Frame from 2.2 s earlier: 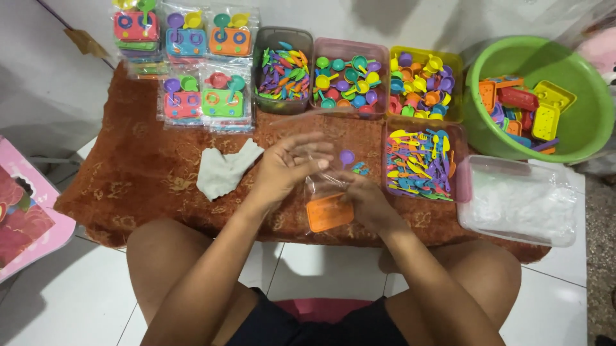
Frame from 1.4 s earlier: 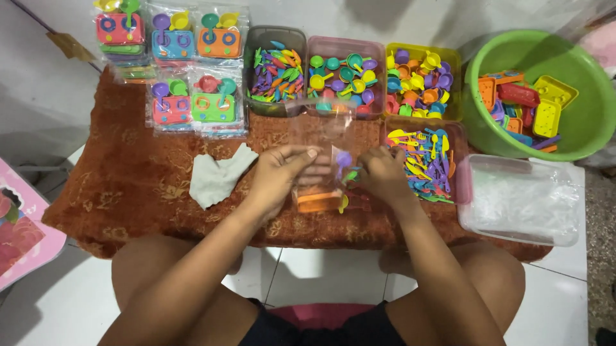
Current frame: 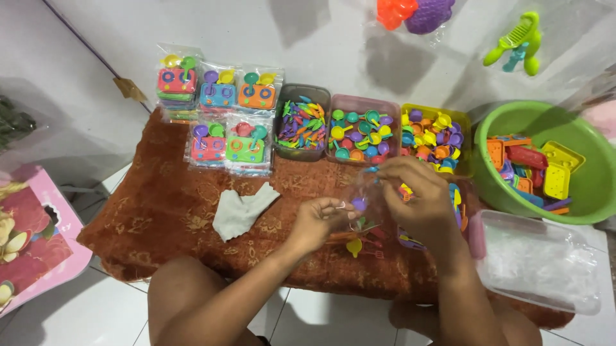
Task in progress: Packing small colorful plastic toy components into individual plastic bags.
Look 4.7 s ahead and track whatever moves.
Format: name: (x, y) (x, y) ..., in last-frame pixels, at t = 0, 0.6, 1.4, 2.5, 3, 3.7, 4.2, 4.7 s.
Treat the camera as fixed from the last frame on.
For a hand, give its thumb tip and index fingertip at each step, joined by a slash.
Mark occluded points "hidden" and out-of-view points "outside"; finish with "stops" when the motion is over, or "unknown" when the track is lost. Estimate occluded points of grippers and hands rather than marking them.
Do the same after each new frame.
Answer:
clear plastic bag: (358, 207) (362, 204) (378, 211) (370, 186) (372, 178) (379, 184) (378, 181) (370, 187)
orange toy stove: (341, 236) (344, 236) (357, 245) (362, 236) (356, 231) (353, 218) (363, 220) (363, 215)
small blue toy pieces: (372, 170) (366, 206) (391, 207) (364, 215) (362, 218) stops
left hand: (354, 215)/(352, 204) (353, 214)/(356, 205) (364, 259)/(375, 237) (360, 235)/(366, 221) (347, 238)/(360, 222) (354, 229)/(365, 215) (352, 217)/(362, 211) (344, 217)/(357, 210)
right hand: (385, 180)/(378, 179) (391, 174)/(394, 151) (405, 191)/(400, 183) (387, 206)/(387, 181) (377, 212)/(375, 197) (378, 214)/(379, 208) (382, 210)/(378, 200) (365, 223)/(369, 206)

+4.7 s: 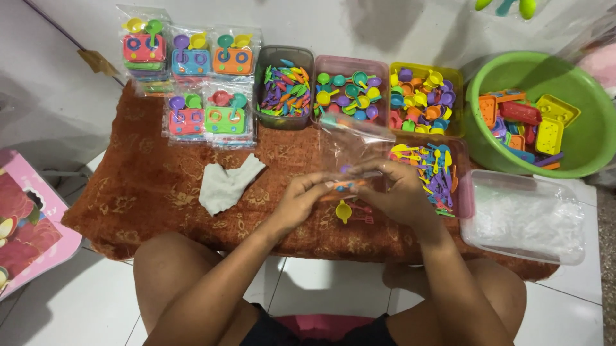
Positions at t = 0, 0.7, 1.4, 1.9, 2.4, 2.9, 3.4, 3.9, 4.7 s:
clear plastic bag: (353, 154) (355, 158) (319, 168) (318, 168) (332, 173) (336, 185) (336, 183) (329, 184) (340, 188)
orange toy stove: (346, 185) (342, 183) (314, 189) (313, 202) (320, 216) (322, 218) (322, 213) (321, 221) (326, 217)
small green toy pieces: hidden hidden (346, 193) (341, 192) (355, 171) (335, 174) (339, 170) (353, 160) (360, 163)
left hand: (328, 187)/(341, 179) (334, 189)/(341, 178) (316, 163)/(325, 161) (310, 162)/(321, 157) (317, 168)/(332, 162) (319, 166)/(329, 165) (322, 165)/(335, 166) (320, 171)/(330, 158) (337, 189)/(344, 176)
right hand: (349, 192)/(352, 175) (352, 181)/(355, 171) (348, 189)/(346, 182) (348, 194)/(347, 183) (366, 172)/(360, 163) (358, 175)/(350, 164) (328, 190)/(337, 169) (358, 165)/(364, 143) (363, 167)/(374, 156)

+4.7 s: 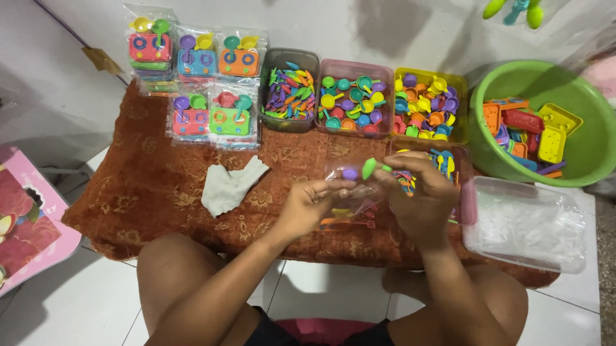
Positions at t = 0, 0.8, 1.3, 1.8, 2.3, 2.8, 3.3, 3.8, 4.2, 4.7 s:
clear plastic bag: (350, 192) (351, 191) (354, 192) (346, 189) (341, 185) (363, 165) (334, 139) (345, 140) (329, 137) (332, 143)
orange toy stove: (335, 221) (338, 219) (338, 219) (333, 218) (335, 214) (337, 209) (337, 197) stops
small green toy pieces: (373, 168) (357, 175) (353, 182) (352, 184) (344, 208) (355, 207) (351, 187) (349, 188) (345, 186) (348, 195)
left hand: (347, 193)/(354, 180) (349, 203)/(358, 180) (353, 197)/(357, 179) (338, 185)/(345, 170) (344, 198)/(349, 171) (342, 223)/(350, 211) (342, 205)/(342, 190) (345, 209)/(347, 185) (341, 211)/(342, 183) (341, 212)/(345, 195)
right hand: (375, 173)/(387, 162) (362, 173)/(370, 165) (358, 177)/(363, 171) (357, 183)/(378, 136) (353, 188)/(349, 183) (374, 178)/(371, 156) (359, 202)/(359, 182) (359, 189)/(356, 199) (353, 191)/(355, 194) (354, 192)/(354, 194)

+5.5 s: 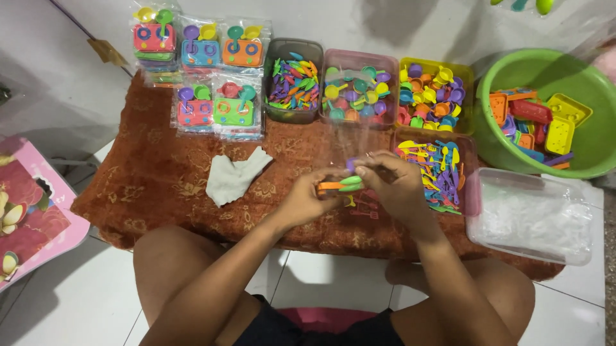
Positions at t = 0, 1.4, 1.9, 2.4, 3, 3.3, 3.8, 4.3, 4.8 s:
clear plastic bag: (351, 133) (346, 127) (329, 121) (329, 121) (337, 134) (332, 142) (332, 145) (315, 134) (304, 128)
orange toy stove: (336, 186) (341, 180) (339, 179) (339, 179) (341, 181) (339, 183) (338, 181) (337, 185) (317, 181)
small blue toy pieces: hidden hidden (335, 180) (334, 180) (339, 185) (334, 186) (332, 186) (332, 190) (313, 185)
small green toy pieces: (351, 184) (354, 183) (340, 174) (337, 175) (341, 181) (338, 184) (332, 186) (332, 189) (312, 186)
left hand: (347, 202)/(346, 173) (340, 187)/(348, 177) (328, 171)/(341, 166) (324, 166)/(336, 166) (340, 174)/(345, 168) (332, 173)/(338, 175) (332, 174)/(334, 181) (321, 148)/(328, 141) (303, 142)/(320, 134)
right hand: (354, 171)/(356, 166) (370, 164)/(369, 154) (343, 186)/(354, 164) (340, 190)/(350, 159) (352, 184)/(355, 162) (349, 182)/(349, 167) (353, 170)/(352, 163) (355, 172)/(352, 168) (355, 191)/(357, 186)

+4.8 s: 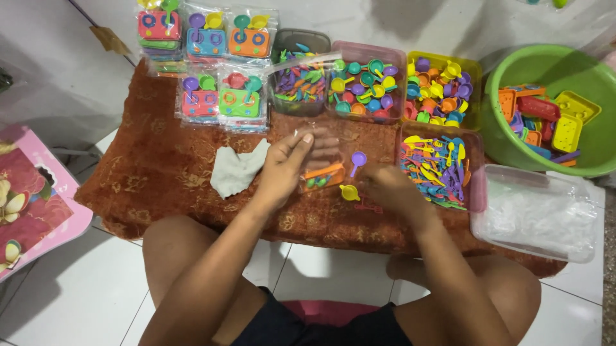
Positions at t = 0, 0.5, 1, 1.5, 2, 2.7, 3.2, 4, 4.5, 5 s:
clear plastic bag: (310, 123) (313, 130) (323, 132) (324, 142) (324, 141) (359, 168) (371, 175) stops
orange toy stove: (322, 177) (324, 183) (324, 184) (326, 188) (326, 189) (342, 209) (351, 215) stops
small blue toy pieces: (318, 181) (318, 188) (317, 190) (318, 193) (317, 194) hidden hidden hidden hidden hidden
small green toy pieces: (317, 182) (316, 188) (315, 191) (317, 194) (316, 195) (331, 214) (341, 219) stops
red toy utensil set: (369, 205) (369, 207) (368, 208) hidden hidden (451, 137) (426, 138) (442, 132) (427, 135) (402, 157)
left hand: (308, 136)/(325, 129) (315, 143)/(328, 139) (318, 148)/(329, 146) (323, 155)/(333, 152) (322, 156)/(332, 152) (350, 193)/(358, 183) (363, 202)/(366, 193) (359, 196)/(365, 190) (359, 198)/(366, 193) (363, 197)/(370, 193)
right hand: (359, 187)/(361, 182) (363, 187)/(365, 182) (362, 194)/(368, 188) (362, 198)/(359, 197) (356, 205)/(362, 196) (467, 153)/(492, 146) (426, 148)/(438, 146) (449, 139)/(464, 136) (431, 144)/(442, 140) (406, 151)/(411, 145)

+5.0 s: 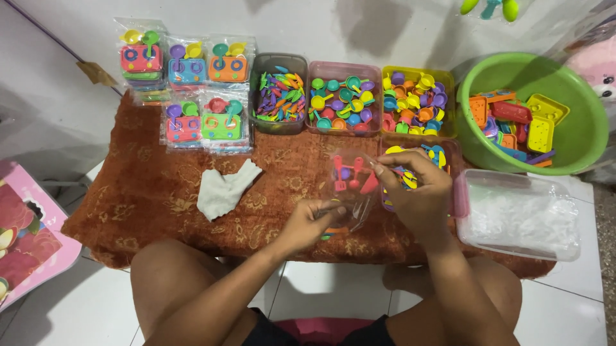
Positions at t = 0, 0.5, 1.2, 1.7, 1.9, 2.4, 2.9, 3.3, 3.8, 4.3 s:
clear plastic bag: (348, 194) (345, 191) (345, 187) (345, 190) (347, 198) (354, 191) (335, 164) (334, 163) (332, 166) (332, 151)
orange toy stove: (334, 233) (330, 232) (333, 226) (336, 227) (338, 238) (344, 230) (342, 219) (339, 212) stops
small blue toy pieces: hidden hidden hidden hidden hidden (334, 233) (336, 223) (331, 218) (333, 216) (338, 215)
small green toy pieces: (325, 237) (326, 236) (329, 230) (330, 238) (330, 241) (335, 233) (334, 224) (332, 218) stops
red toy utensil set: (354, 175) (348, 179) (345, 184) (343, 183) (346, 197) (344, 208) (336, 196) (332, 188) (332, 187) (332, 180)
left hand: (342, 212)/(349, 208) (340, 211)/(346, 196) (338, 208)/(340, 191) (341, 210)/(344, 193) (349, 223)/(355, 205) (339, 227)/(350, 216) (334, 217)/(341, 196) (334, 211)/(337, 198) (330, 210)/(333, 202) (333, 209)/(338, 193)
right hand: (375, 166)/(379, 160) (368, 173)/(368, 168) (367, 171)/(364, 170) (357, 171)/(352, 161) (365, 168)/(355, 168) (386, 158)/(376, 148) (359, 197)/(357, 190) (355, 185)/(357, 180) (350, 182)/(349, 182) (352, 173)/(352, 173)

